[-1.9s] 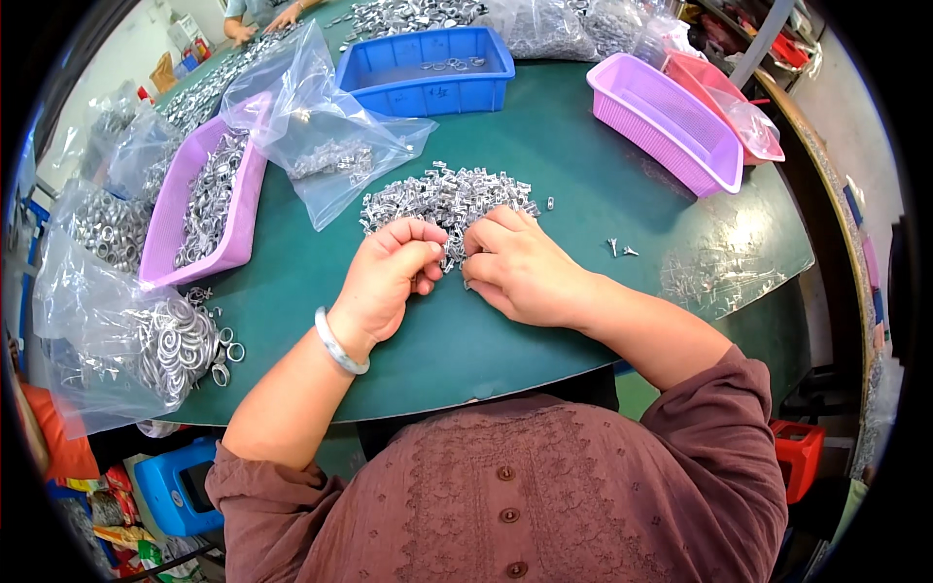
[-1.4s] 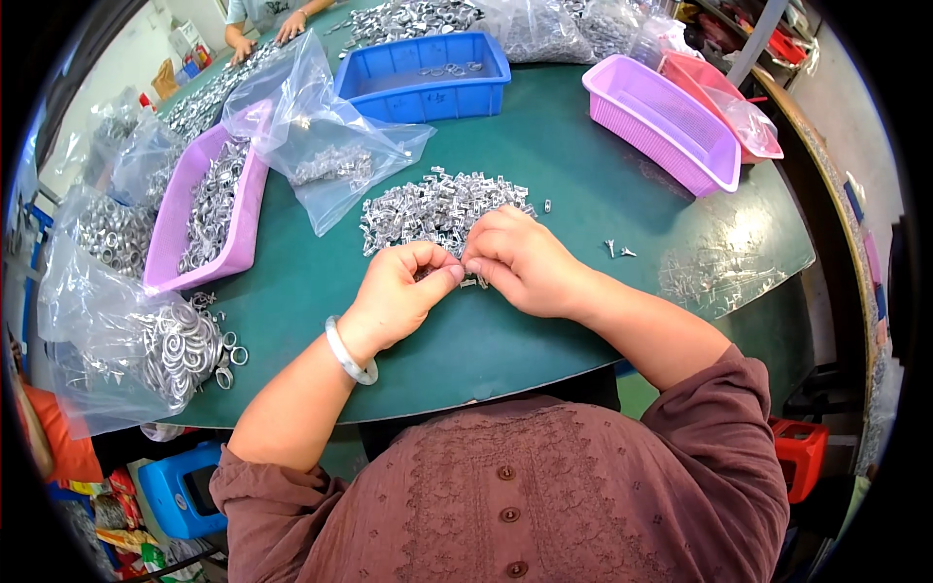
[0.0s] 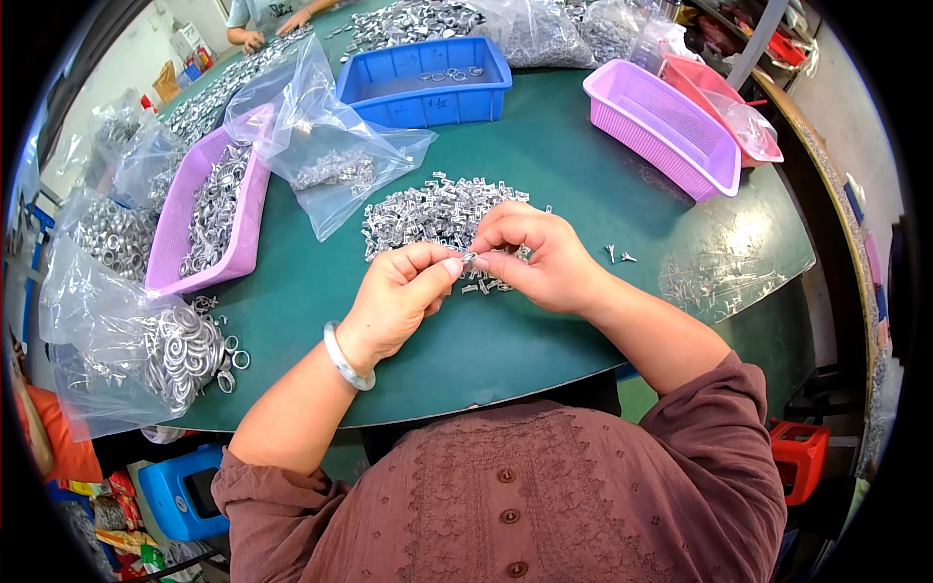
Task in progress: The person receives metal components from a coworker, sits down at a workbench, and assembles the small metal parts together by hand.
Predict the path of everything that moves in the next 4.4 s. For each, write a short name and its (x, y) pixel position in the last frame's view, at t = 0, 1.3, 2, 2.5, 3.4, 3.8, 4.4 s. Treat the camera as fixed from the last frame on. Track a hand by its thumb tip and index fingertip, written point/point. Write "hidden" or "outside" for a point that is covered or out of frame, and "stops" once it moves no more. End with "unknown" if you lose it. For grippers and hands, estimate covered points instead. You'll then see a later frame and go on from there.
left hand: (456, 264)/(465, 265) (460, 265)/(460, 276) (453, 258)/(458, 256) (453, 260)/(458, 251) (442, 258)/(448, 252) (456, 261)/(461, 271) (447, 253)/(454, 268)

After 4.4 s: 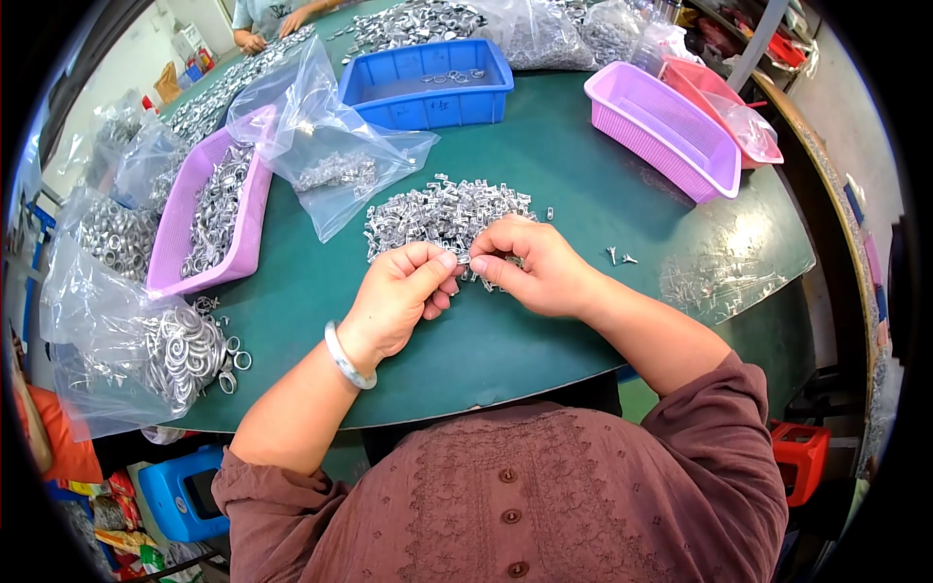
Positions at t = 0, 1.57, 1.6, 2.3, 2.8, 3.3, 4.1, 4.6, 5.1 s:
handful of small silver metal parts: hidden (411, 260) (411, 261) hidden hidden hidden (417, 278) hidden hidden
left hand: (449, 254)/(456, 270) (401, 235)/(415, 229) (401, 235)/(415, 231) (452, 262)/(454, 275) (458, 268)/(461, 271) (453, 261)/(456, 257) (430, 243)/(438, 249) (449, 258)/(461, 270) (453, 259)/(465, 278)
right hand: (480, 263)/(479, 259) (469, 294)/(468, 290) (470, 293)/(469, 290) (482, 269)/(482, 260) (485, 268)/(487, 258) (484, 264)/(488, 254) (474, 280)/(472, 275) (478, 265)/(475, 257) (476, 262)/(475, 259)

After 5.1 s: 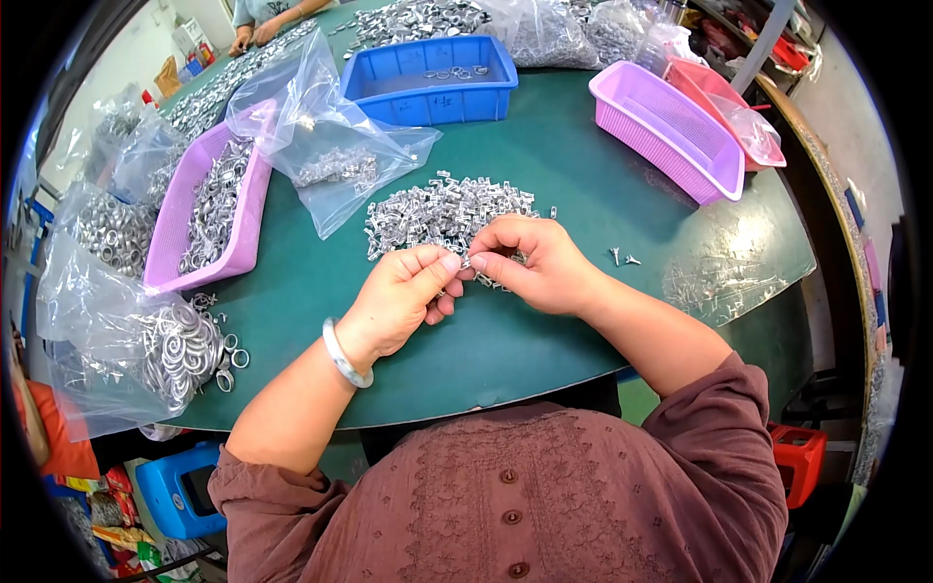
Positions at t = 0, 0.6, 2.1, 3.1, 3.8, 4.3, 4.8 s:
handful of small silver metal parts: hidden hidden hidden hidden (433, 287) (430, 293) (419, 259)
left hand: (456, 257)/(467, 277) (455, 254)/(460, 268) (451, 256)/(457, 256) (453, 254)/(458, 262) (445, 247)/(459, 263) (449, 252)/(457, 259) (412, 239)/(422, 233)
right hand: (479, 261)/(478, 258) (482, 265)/(483, 257) (478, 256)/(480, 251) (481, 247)/(481, 249) (482, 257)/(485, 257) (482, 261)/(481, 253) (477, 285)/(476, 276)

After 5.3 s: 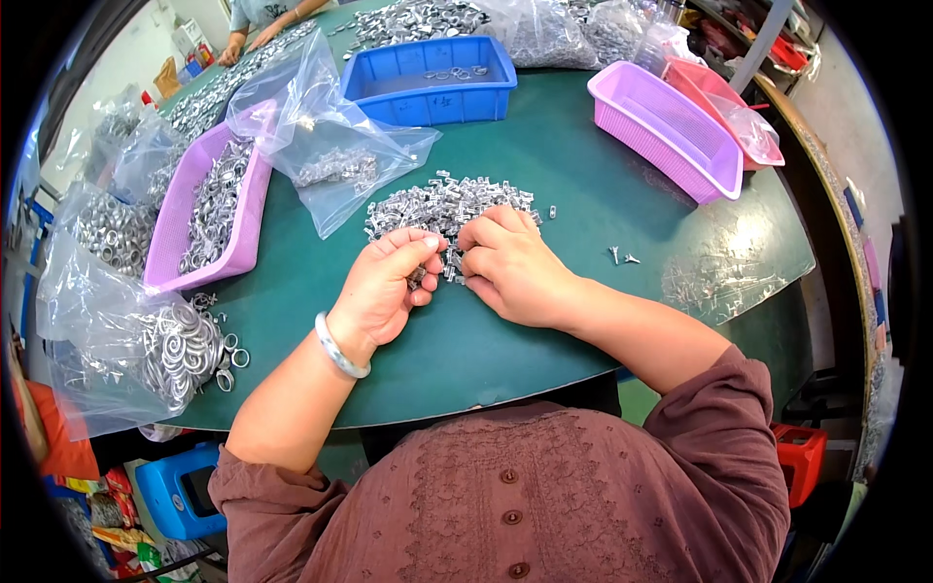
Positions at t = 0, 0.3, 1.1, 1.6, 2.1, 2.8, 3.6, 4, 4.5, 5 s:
handful of small silver metal parts: (415, 277) (416, 283) (422, 290) (426, 294) (420, 275) (418, 281) (412, 274) (353, 205) hidden hidden
left hand: (430, 238)/(440, 244) (435, 242)/(442, 252) (450, 257)/(454, 268) (446, 253)/(457, 271) (435, 242)/(437, 247) (431, 243)/(438, 246) (425, 238)/(434, 246) (340, 161)/(363, 159) (272, 31)/(287, 50) (419, 259)/(407, 225)
right hand: (478, 279)/(474, 275) (479, 280)/(477, 277) (480, 269)/(479, 256) (483, 261)/(482, 253) (481, 267)/(479, 257) (478, 266)/(476, 259) (473, 202)/(473, 190) (485, 76)/(495, 58) (538, 179)/(536, 165) (492, 247)/(477, 227)

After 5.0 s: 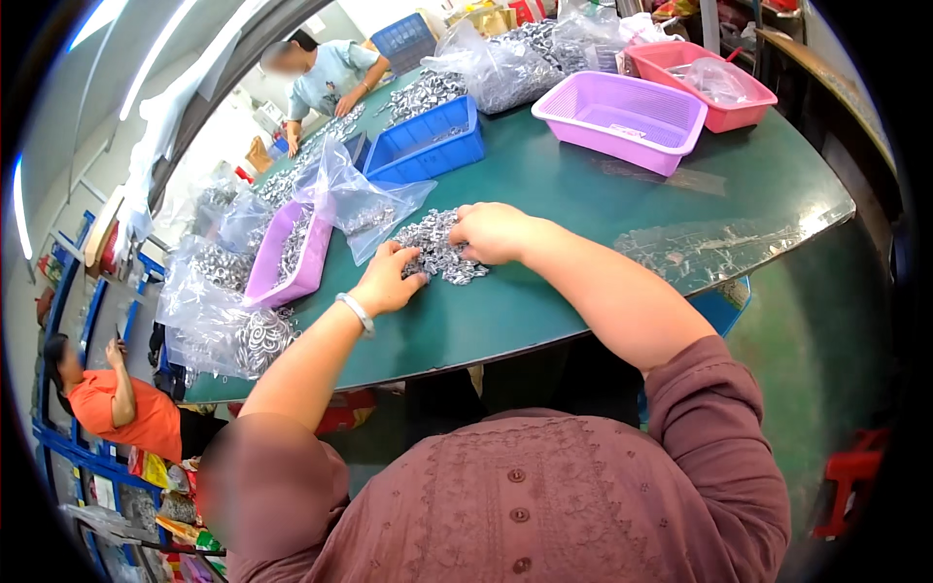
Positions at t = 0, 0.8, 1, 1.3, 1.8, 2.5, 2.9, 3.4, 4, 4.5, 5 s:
left hand: (421, 273)/(414, 251) (435, 268)/(435, 251) (449, 272)/(448, 255) (438, 261)/(443, 248) (437, 269)/(438, 259) (448, 268)/(451, 258) (438, 262)/(443, 253) (448, 265)/(443, 262) stops

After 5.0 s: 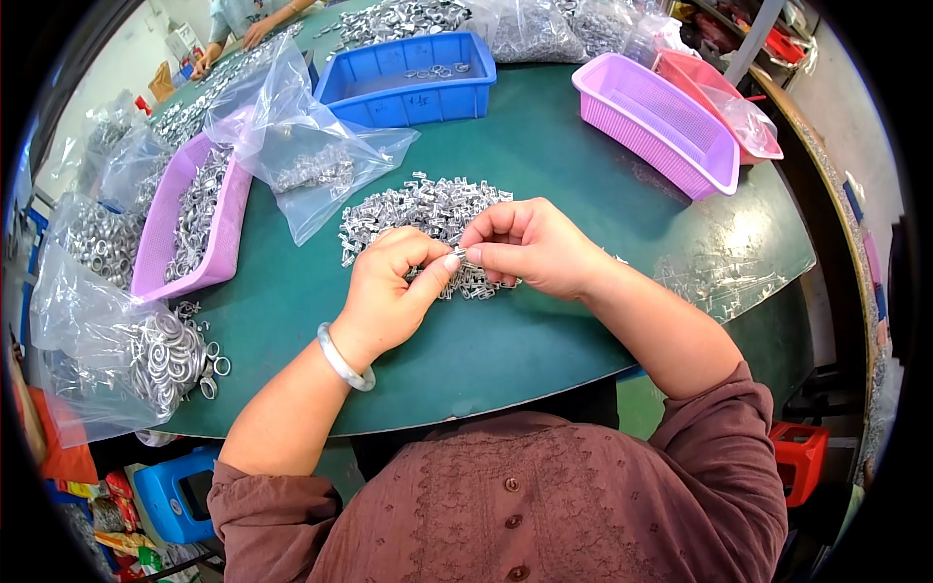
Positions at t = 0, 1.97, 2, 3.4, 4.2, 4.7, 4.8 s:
left hand: (453, 265)/(448, 264) (448, 251)/(456, 254) (448, 252)/(456, 254) (435, 246)/(447, 243) (449, 252)/(457, 260) (453, 259)/(458, 255) (439, 250)/(447, 242)
right hand: (470, 252)/(466, 253) (483, 232)/(465, 221) (485, 232)/(467, 221) (491, 242)/(490, 240) (477, 251)/(479, 254) (482, 246)/(479, 243) (487, 236)/(483, 233)

